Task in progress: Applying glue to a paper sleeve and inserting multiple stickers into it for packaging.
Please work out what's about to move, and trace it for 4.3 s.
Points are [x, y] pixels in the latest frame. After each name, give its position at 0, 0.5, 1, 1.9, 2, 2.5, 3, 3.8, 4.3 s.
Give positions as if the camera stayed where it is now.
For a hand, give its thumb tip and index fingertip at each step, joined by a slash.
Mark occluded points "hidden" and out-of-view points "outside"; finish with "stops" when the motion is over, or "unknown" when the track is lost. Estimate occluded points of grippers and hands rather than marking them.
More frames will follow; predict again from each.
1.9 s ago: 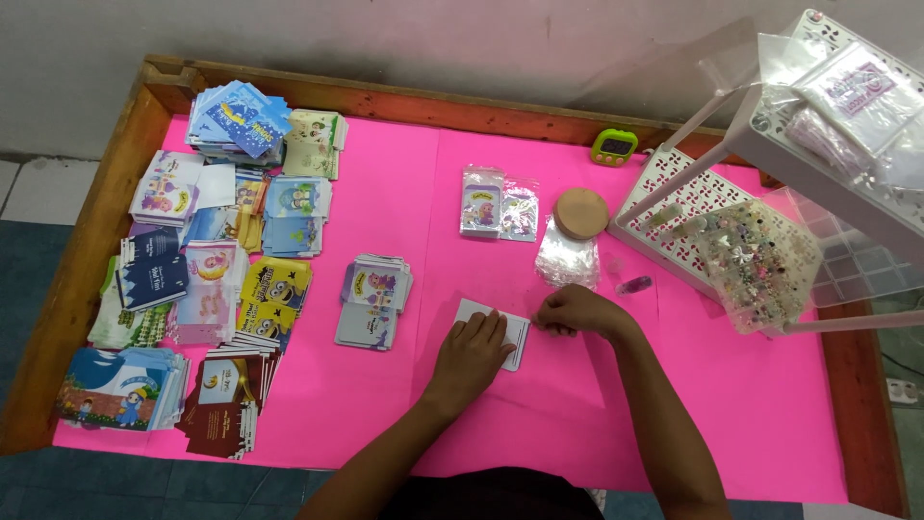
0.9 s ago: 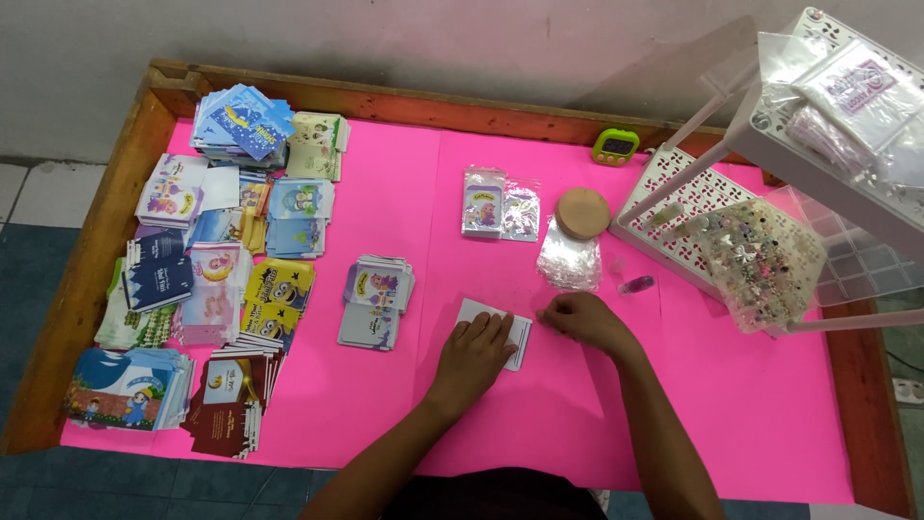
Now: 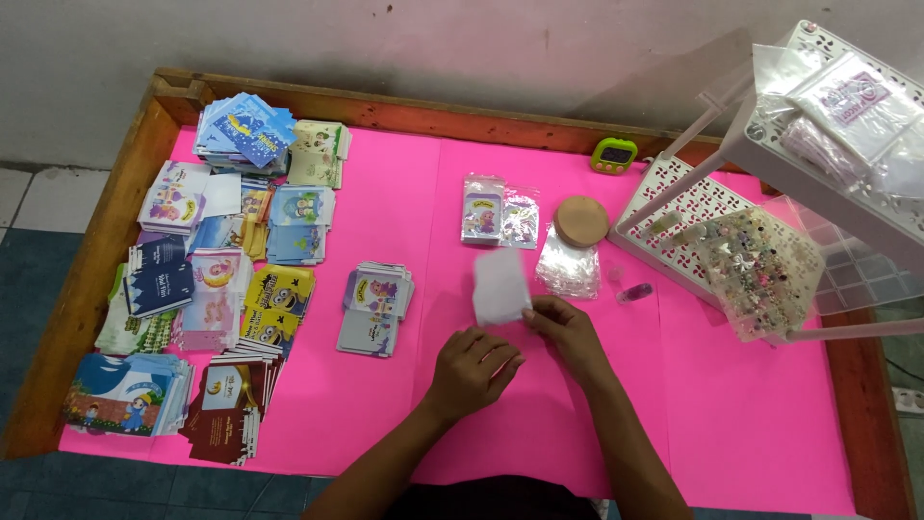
small stack of purple cartoon paper sleeves: [501, 287] [502, 292] [503, 296] [508, 333] [504, 339] [503, 362] [498, 360] [498, 324] [505, 324]
left hand: [520, 356]/[515, 352] [507, 323]/[497, 324] [500, 325]/[488, 307] [507, 330]/[499, 315] [505, 325]/[498, 310] [502, 329]/[501, 333] [491, 326]/[492, 329] [501, 338]/[500, 335] [488, 319]/[482, 304]
right hand: [521, 315]/[519, 305] [506, 324]/[508, 330] [524, 313]/[518, 300] [520, 317]/[512, 318] [515, 324]/[510, 323] [507, 339]/[505, 352] [507, 343]/[510, 354] [517, 323]/[497, 336] [502, 336]/[505, 319]

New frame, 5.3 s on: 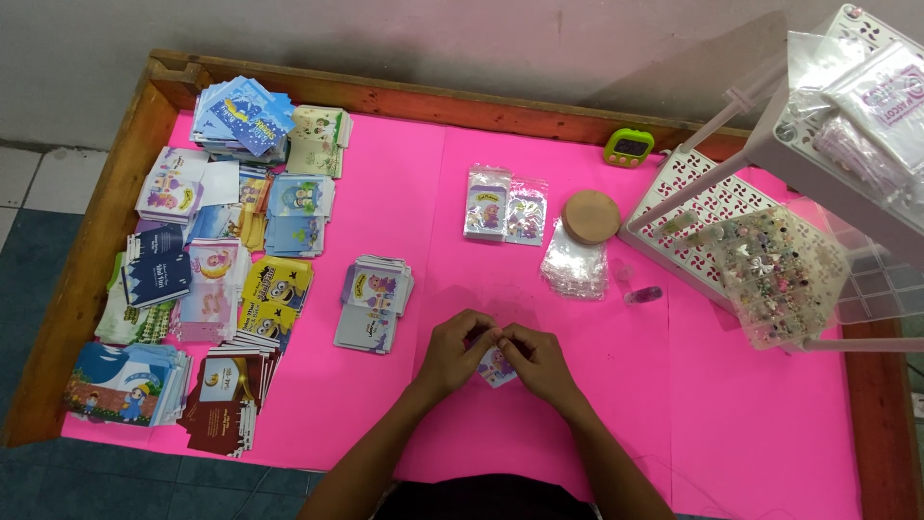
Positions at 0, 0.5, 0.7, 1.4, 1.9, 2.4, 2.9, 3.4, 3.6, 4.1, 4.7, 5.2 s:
small stack of purple cartoon paper sleeves: [495, 361] [483, 351] [485, 338] [501, 319] [494, 313] [500, 310] [496, 353] [497, 365] [492, 357] [478, 346] [512, 352] [521, 335]
left hand: [498, 329]/[496, 332] [477, 313]/[475, 320] [466, 307]/[470, 313] [494, 326]/[488, 331] [488, 326]/[483, 310] [496, 328]/[483, 305] [494, 326]/[492, 323] [493, 333]/[491, 334] [486, 326]/[484, 326] [471, 314]/[471, 315] [496, 333]/[497, 327] [487, 335]/[485, 325]
right hand: [504, 341]/[494, 352] [508, 346]/[501, 355] [511, 335]/[502, 330] [497, 338]/[509, 313] [516, 332]/[532, 305] [509, 321]/[514, 320] [501, 338]/[500, 330] [497, 341]/[495, 344] [502, 344]/[502, 348] [524, 359]/[521, 362] [528, 345]/[524, 340] [535, 343]/[546, 327]

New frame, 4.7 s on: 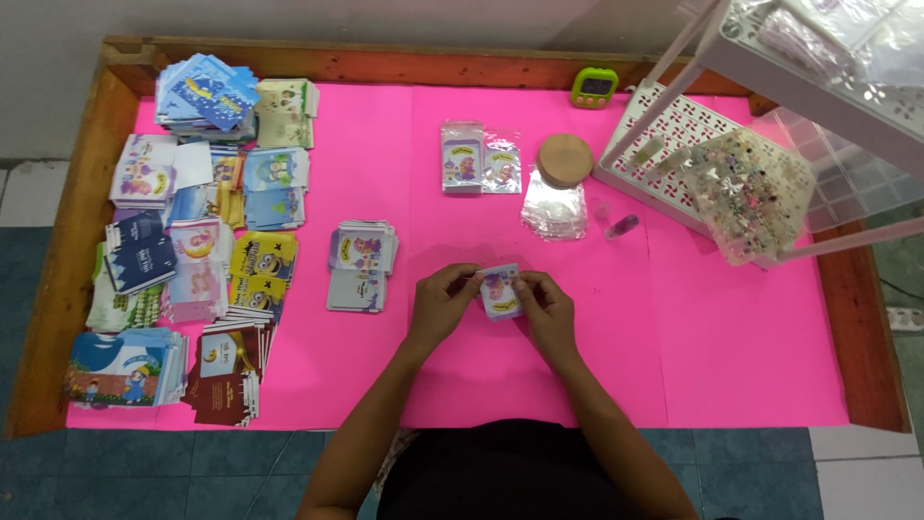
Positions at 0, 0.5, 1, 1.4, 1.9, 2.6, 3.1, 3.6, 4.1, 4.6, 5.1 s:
small stack of purple cartoon paper sleeves: [500, 292] [506, 275] [515, 274] [520, 278] [494, 270] [493, 294] stops
small clear plastic bag: hidden hidden hidden hidden hidden hidden hidden [546, 202] [474, 240] [449, 248] [444, 252]
left hand: [482, 276]/[483, 270] [474, 278]/[471, 270] [492, 286]/[489, 270] [500, 292]/[498, 282] [475, 286]/[468, 260] [477, 285]/[465, 265] [470, 272]/[468, 268] [476, 271]/[478, 278] [467, 262]/[432, 237] [444, 263]/[405, 229] [450, 264]/[417, 229]
right hand: [514, 283]/[511, 280] [521, 279]/[530, 264] [505, 300]/[539, 251] [503, 300]/[533, 256] [545, 269]/[560, 245] [551, 205]/[552, 203] [581, 199]/[577, 201] [542, 216]/[538, 214] [494, 256]/[486, 254] [504, 239]/[499, 227] [529, 216]/[525, 205]

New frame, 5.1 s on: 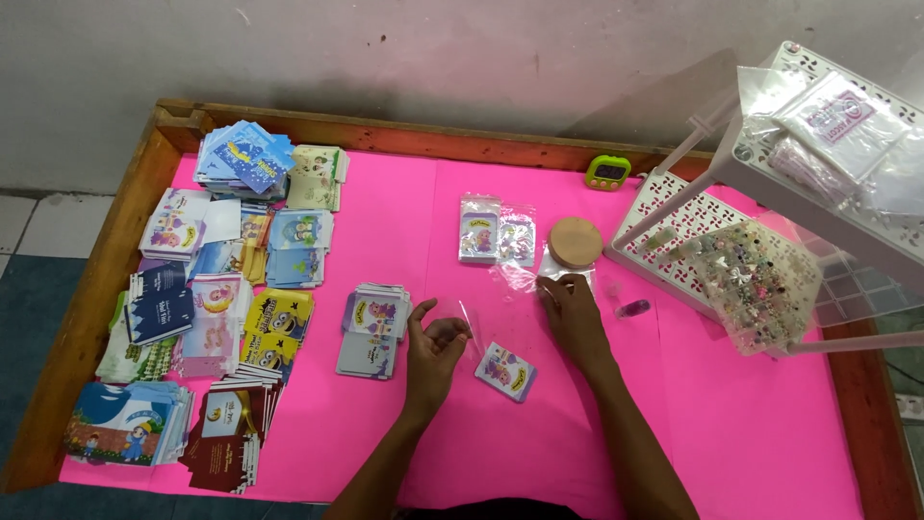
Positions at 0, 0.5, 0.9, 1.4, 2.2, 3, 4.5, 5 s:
small stack of purple cartoon paper sleeves: [505, 371] [505, 371] [505, 371] [501, 379] [518, 345] [485, 364] [485, 345] [484, 340]
small clear plastic bag: [459, 326] [460, 325] [457, 327] [451, 323] [453, 325] [460, 327] [475, 340] [478, 338]
left hand: [464, 339]/[433, 301] [462, 337]/[436, 299] [448, 328]/[462, 322] [458, 330]/[451, 305] [448, 321]/[438, 310] [467, 330]/[456, 312] [487, 342]/[424, 284] [482, 339]/[417, 284]
right hand: [543, 293]/[539, 281] [555, 281]/[562, 274] [558, 310]/[558, 299] [489, 381]/[508, 345] [520, 331]/[517, 330] [489, 361]/[485, 349] [494, 356]/[492, 348] [502, 355]/[495, 339]

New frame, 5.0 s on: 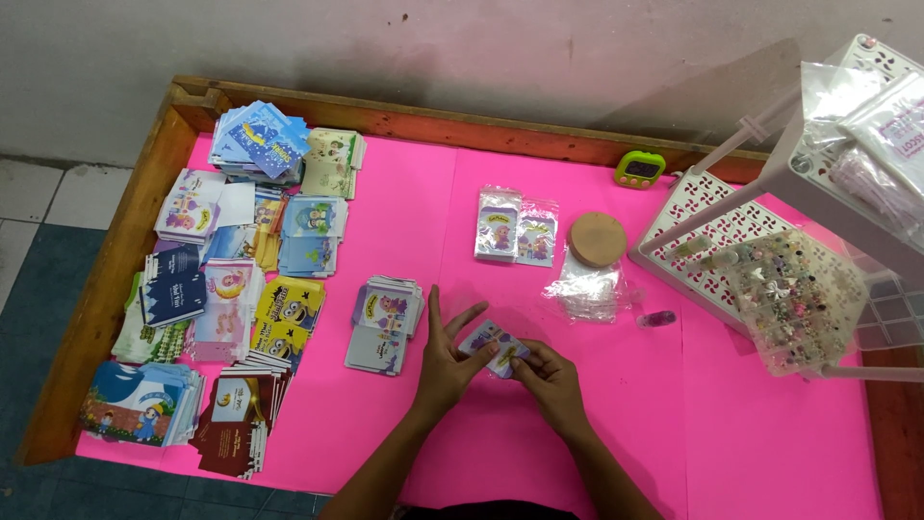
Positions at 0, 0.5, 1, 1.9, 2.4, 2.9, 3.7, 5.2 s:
small stack of purple cartoon paper sleeves: [495, 350] [500, 344] [509, 344] [507, 335] [512, 337] [509, 336] [512, 339] [498, 349]
small clear plastic bag: [489, 344] [497, 341] [509, 344] [510, 338] [516, 343] [512, 345] [515, 346] [507, 349]
left hand: [494, 347]/[430, 286] [501, 352]/[422, 293] [488, 342]/[482, 340] [482, 340]/[481, 329] [488, 344]/[489, 337] [486, 343]/[486, 342] [484, 343]/[485, 339] [495, 347]/[491, 345]
right hand: [514, 363]/[508, 344] [513, 357]/[515, 349] [520, 354]/[517, 343] [522, 352]/[525, 356] [519, 356]/[521, 348] [510, 362]/[519, 357] [511, 361]/[518, 359] [547, 341]/[532, 336]

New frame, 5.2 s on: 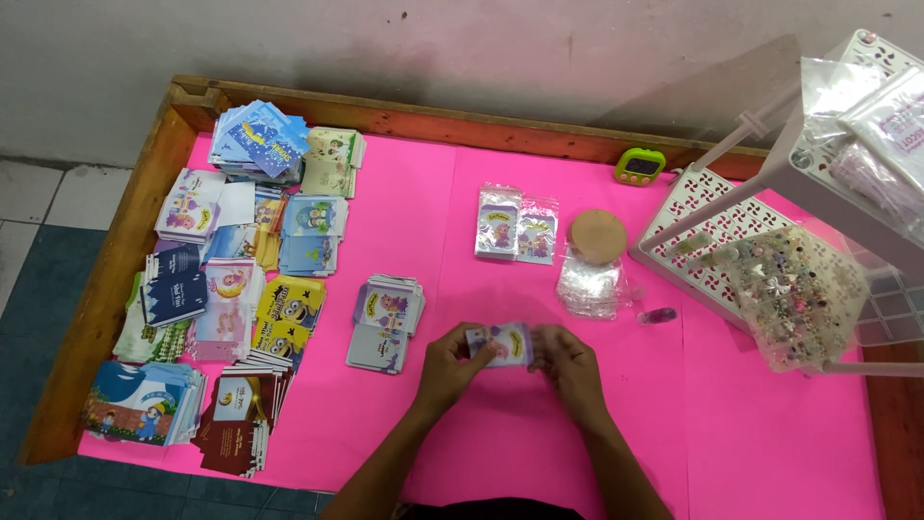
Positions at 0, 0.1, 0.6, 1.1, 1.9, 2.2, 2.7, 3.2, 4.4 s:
small stack of purple cartoon paper sleeves: [500, 345] [492, 334] [493, 358] [471, 358] [514, 326] [514, 326] [514, 318] [582, 167] [530, 243]
small clear plastic bag: [508, 345] [498, 329] [492, 354] [468, 353] [512, 319] [515, 318] [514, 311] [587, 155] [532, 235]
left hand: [497, 343]/[493, 341] [491, 336]/[485, 334] [505, 350]/[497, 330] [478, 334]/[476, 334] [502, 345]/[500, 340] [499, 342]/[490, 325] [482, 330]/[483, 329] [485, 338]/[492, 339] [479, 340]/[482, 340]
right hand: [548, 337]/[534, 332] [572, 324]/[531, 324] [515, 355]/[510, 350] [503, 368]/[506, 375] [506, 358]/[515, 332] [518, 350]/[513, 334] [524, 339]/[524, 332] [593, 202]/[597, 194] [545, 273]/[547, 260]

